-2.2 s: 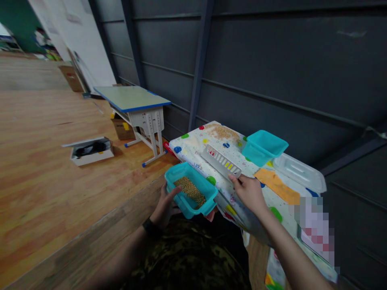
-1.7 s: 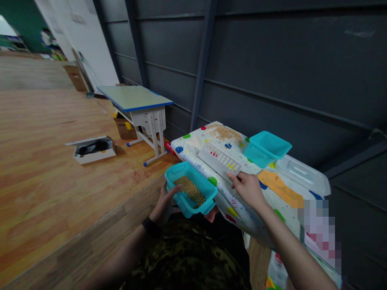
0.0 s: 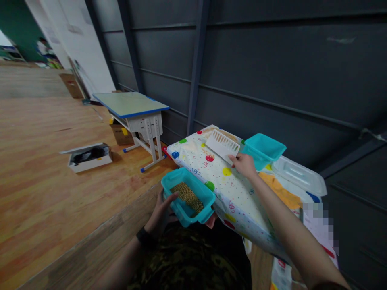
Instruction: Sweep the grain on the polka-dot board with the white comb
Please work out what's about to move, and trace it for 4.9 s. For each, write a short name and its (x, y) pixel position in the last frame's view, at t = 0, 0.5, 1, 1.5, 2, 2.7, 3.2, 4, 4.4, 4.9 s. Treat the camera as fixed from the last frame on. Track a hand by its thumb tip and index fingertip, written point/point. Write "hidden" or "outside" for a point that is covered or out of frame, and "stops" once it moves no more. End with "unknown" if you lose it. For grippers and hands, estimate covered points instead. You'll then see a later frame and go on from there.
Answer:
white slotted plastic comb: (223, 147) (214, 150) (224, 153) (224, 153) (225, 155) (223, 155) (222, 156) (223, 157) (224, 159) (226, 159)
right hand: (230, 156)/(232, 165) (214, 159)/(215, 167) (224, 162)/(226, 171) (232, 162)/(233, 170) (236, 163)/(234, 170) (234, 161)/(231, 164) (234, 162)/(229, 164) (233, 162)/(233, 169) (234, 164)/(231, 167) (235, 164)/(234, 170)

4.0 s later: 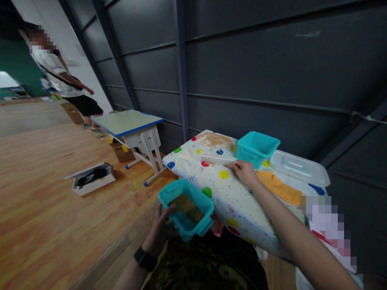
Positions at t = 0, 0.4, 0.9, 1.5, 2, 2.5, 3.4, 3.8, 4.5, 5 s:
white slotted plastic comb: (219, 160) (220, 162) (221, 162) (221, 164) (221, 164) (221, 164) (219, 166) (222, 167) (229, 184) (224, 194)
right hand: (229, 164)/(230, 170) (230, 166)/(228, 169) (231, 166)/(232, 172) (230, 166)/(237, 174) (231, 167)/(236, 174) (230, 167)/(234, 174) (230, 168)/(239, 176) (231, 170)/(241, 179) (246, 196)/(251, 211) (240, 205)/(239, 216)

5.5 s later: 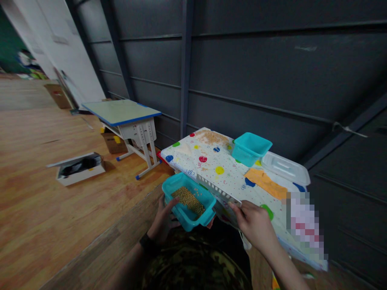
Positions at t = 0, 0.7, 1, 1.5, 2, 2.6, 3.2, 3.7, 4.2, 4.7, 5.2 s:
white slotted plastic comb: (218, 191) (223, 183) (221, 192) (222, 181) (224, 174) (221, 178) (222, 178) (224, 166) (223, 165) (220, 168) (222, 169)
right hand: (231, 202)/(234, 217) (234, 193)/(237, 208) (233, 206)/(238, 223) (231, 191)/(237, 210) (232, 186)/(235, 203) (230, 190)/(236, 210) (232, 188)/(239, 207) (233, 179)/(234, 189) (232, 180)/(234, 191) stops

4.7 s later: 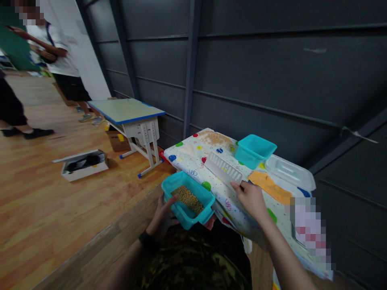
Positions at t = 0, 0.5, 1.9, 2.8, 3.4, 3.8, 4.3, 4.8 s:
white slotted plastic comb: (223, 169) (225, 171) (227, 158) (215, 152) (214, 153) stops
right hand: (232, 182)/(236, 194) (234, 184)/(236, 196) (236, 170)/(236, 178) (224, 162)/(224, 169) (224, 163)/(225, 170) (223, 164)/(224, 172) (222, 164)/(224, 174) (221, 165)/(226, 175)

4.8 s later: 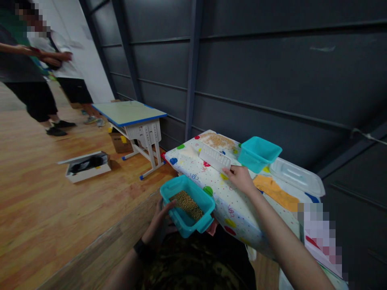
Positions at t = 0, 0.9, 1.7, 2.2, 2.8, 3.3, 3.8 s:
teal plastic tub with grain: (187, 205) (188, 205) (188, 206) (189, 206) (191, 208) (194, 210) (195, 211)
white slotted plastic comb: (215, 158) (219, 157) (216, 160) (215, 162) (223, 165) (223, 181) (227, 187)
left hand: (177, 199)/(170, 194) (179, 199)/(171, 194) (179, 200)/(171, 193) (178, 199)/(171, 193) (180, 201)/(172, 194) (183, 203)/(175, 197) (183, 203)/(178, 199)
right hand: (224, 169)/(229, 179) (228, 167)/(232, 177) (225, 169)/(232, 178) (223, 170)/(234, 179) (231, 175)/(239, 186) (233, 192)/(244, 210) (234, 201)/(247, 225)

